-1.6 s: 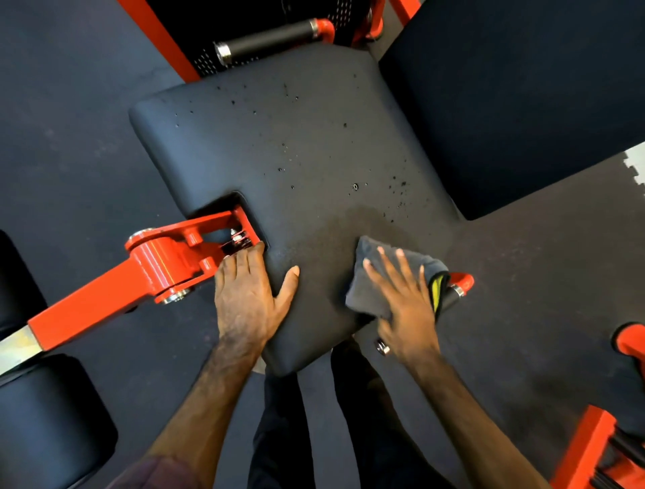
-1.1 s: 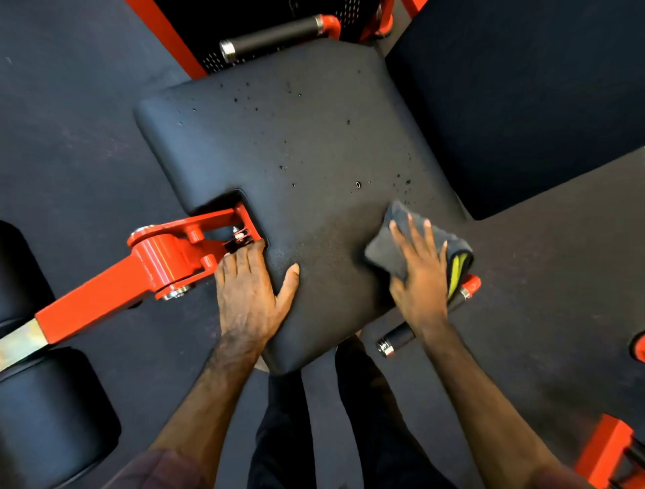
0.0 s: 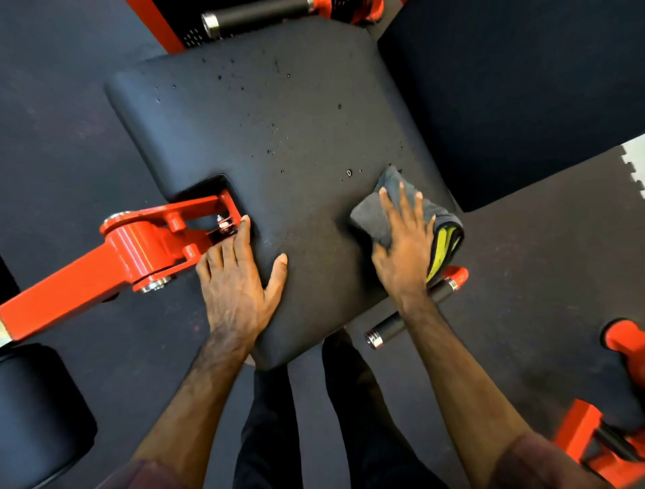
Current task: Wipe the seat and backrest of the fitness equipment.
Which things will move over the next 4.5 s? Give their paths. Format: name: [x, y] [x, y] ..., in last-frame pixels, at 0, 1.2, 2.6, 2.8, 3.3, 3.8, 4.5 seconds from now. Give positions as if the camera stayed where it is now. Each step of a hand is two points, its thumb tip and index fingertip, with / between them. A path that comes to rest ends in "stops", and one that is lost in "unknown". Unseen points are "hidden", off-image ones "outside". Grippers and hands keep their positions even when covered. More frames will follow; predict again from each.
gray cloth with yellow-green trim: [407, 222] [439, 197] [378, 165] [383, 198] [372, 191] [362, 188] [325, 219]
left hand: [278, 254]/[237, 219] [272, 215]/[221, 183] [270, 215]/[218, 185] [269, 215]/[215, 184] [269, 214]/[217, 184] [270, 216]/[218, 184] [244, 216]/[213, 183]
right hand: [380, 255]/[384, 197] [412, 214]/[420, 165] [360, 207]/[353, 145] [373, 228]/[358, 168] [360, 226]/[346, 164] [345, 220]/[329, 160] [333, 263]/[290, 208]

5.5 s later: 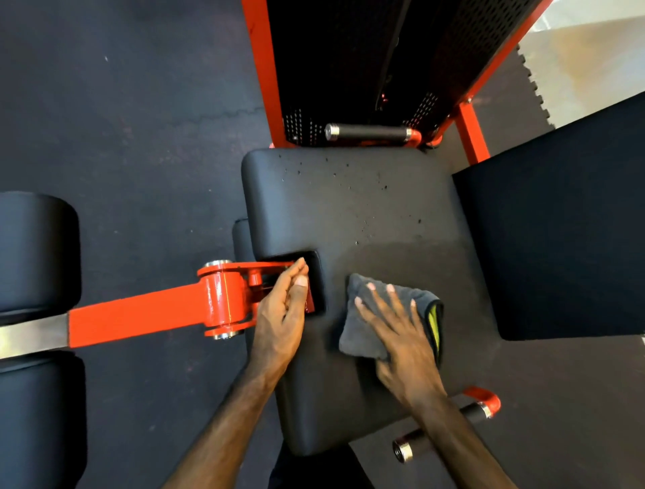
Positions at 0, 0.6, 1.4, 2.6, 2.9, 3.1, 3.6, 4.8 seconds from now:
gray cloth with yellow-green trim: [390, 318] [374, 260] [399, 261] [431, 250] [441, 217] [454, 250] [464, 236] [426, 166]
left hand: [300, 282]/[302, 262] [307, 268]/[292, 238] [308, 238]/[284, 205] [315, 233]/[284, 206] stops
right hand: [384, 364]/[358, 299] [356, 291]/[350, 232] [383, 292]/[377, 234] [425, 290]/[407, 233] [422, 247]/[418, 196] [449, 281]/[437, 229] [461, 263]/[450, 223] [414, 190]/[404, 145]

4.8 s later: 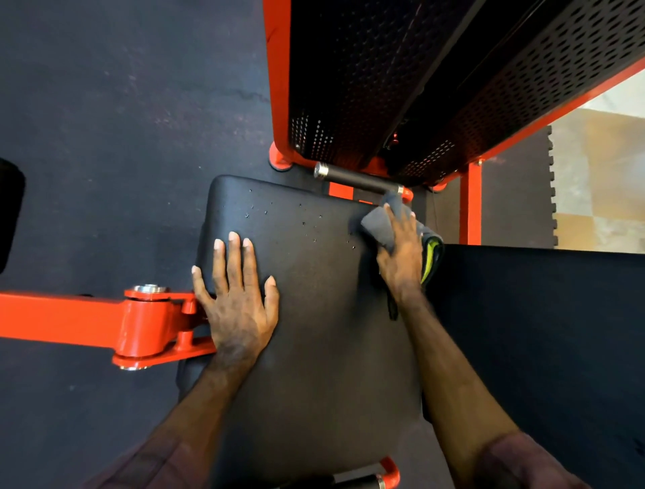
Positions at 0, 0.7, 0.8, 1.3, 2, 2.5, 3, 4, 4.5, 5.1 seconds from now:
gray cloth with yellow-green trim: [402, 236] [387, 261] [391, 241] [382, 247] [340, 240] [327, 235] [314, 257] [302, 236] [287, 217] [246, 205]
left hand: [264, 280]/[237, 244] [265, 280]/[238, 243] [265, 279]/[238, 243] [265, 280]/[238, 244] [264, 278]/[238, 244] [258, 279]/[229, 239] [217, 293]/[197, 232] [217, 288]/[196, 234] [191, 292]/[176, 259] [182, 289]/[174, 271]
right hand: [384, 255]/[388, 207] [375, 289]/[369, 237] [371, 265]/[375, 216] [356, 271]/[361, 219] [331, 282]/[319, 222] [324, 281]/[308, 221] [311, 305]/[287, 242] [291, 281]/[277, 217] [276, 254]/[256, 193] [241, 255]/[205, 206]

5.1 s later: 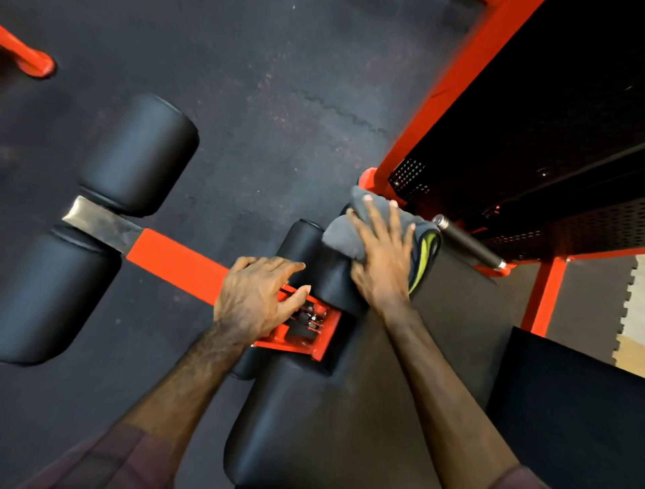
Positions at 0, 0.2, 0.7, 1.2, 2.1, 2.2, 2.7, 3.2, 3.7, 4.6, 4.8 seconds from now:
gray cloth with yellow-green trim: [382, 235] [383, 263] [378, 279] [354, 283] [339, 227] [354, 208] [410, 224] [427, 235] [467, 262] [515, 320] [511, 359]
left hand: [303, 288]/[297, 268] [301, 288]/[296, 268] [297, 292]/[295, 274] [294, 280]/[290, 267] [289, 275]/[284, 271] [291, 275]/[288, 266] [292, 275]/[291, 266] [292, 278]/[293, 264] [405, 233]/[399, 214] [475, 295]/[471, 268] [479, 305]/[475, 273]
right hand: [359, 276]/[345, 222] [389, 299]/[354, 248] [402, 316]/[349, 279] [367, 324]/[322, 285] [321, 267]/[326, 240] [322, 236]/[336, 219] [389, 210]/[395, 218] [399, 218]/[412, 221] [446, 242]/[453, 242] [515, 298]/[512, 300] [517, 339]/[508, 344]

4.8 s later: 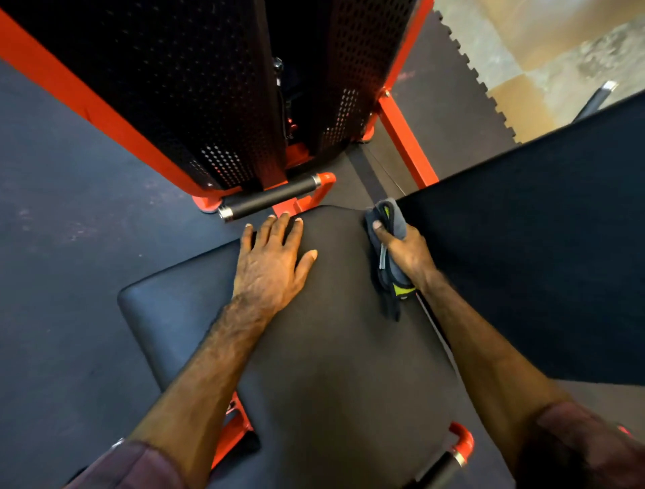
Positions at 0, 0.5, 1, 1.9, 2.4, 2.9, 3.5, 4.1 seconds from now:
gray cloth with yellow-green trim: [390, 245] [406, 294] [455, 393] outside outside outside hidden outside
left hand: [310, 251]/[290, 222] [327, 270]/[307, 236] [324, 412]/[313, 368] outside/[228, 455] outside/[222, 465] outside/[296, 441] outside outside
right hand: [376, 229]/[381, 234] [393, 278]/[403, 269] [451, 374]/[455, 372] outside outside outside unknown

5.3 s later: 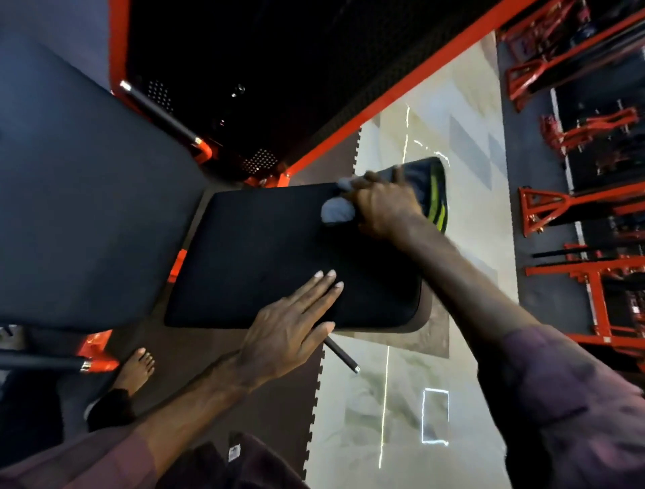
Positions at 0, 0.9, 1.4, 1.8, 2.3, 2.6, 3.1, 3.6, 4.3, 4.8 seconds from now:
gray cloth with yellow-green trim: [388, 197] [348, 221] [353, 229] [355, 247] [329, 273] [324, 277] [300, 289] [303, 282] [299, 271] [309, 224]
left hand: [331, 318]/[337, 279] [262, 321]/[249, 293] [261, 316]/[240, 292] [260, 315]/[240, 292] [259, 315]/[240, 290] [256, 313]/[239, 289] [243, 311]/[224, 294] [237, 305]/[208, 298] [237, 299]/[208, 294] [236, 293]/[206, 288]
right hand: [358, 218]/[341, 182] [340, 250]/[305, 223] [341, 250]/[306, 220] [336, 275]/[301, 243] [313, 317]/[277, 290] [299, 315]/[273, 284] [292, 329]/[261, 307] [289, 316]/[262, 294] [294, 297]/[258, 280] [300, 247]/[267, 227]

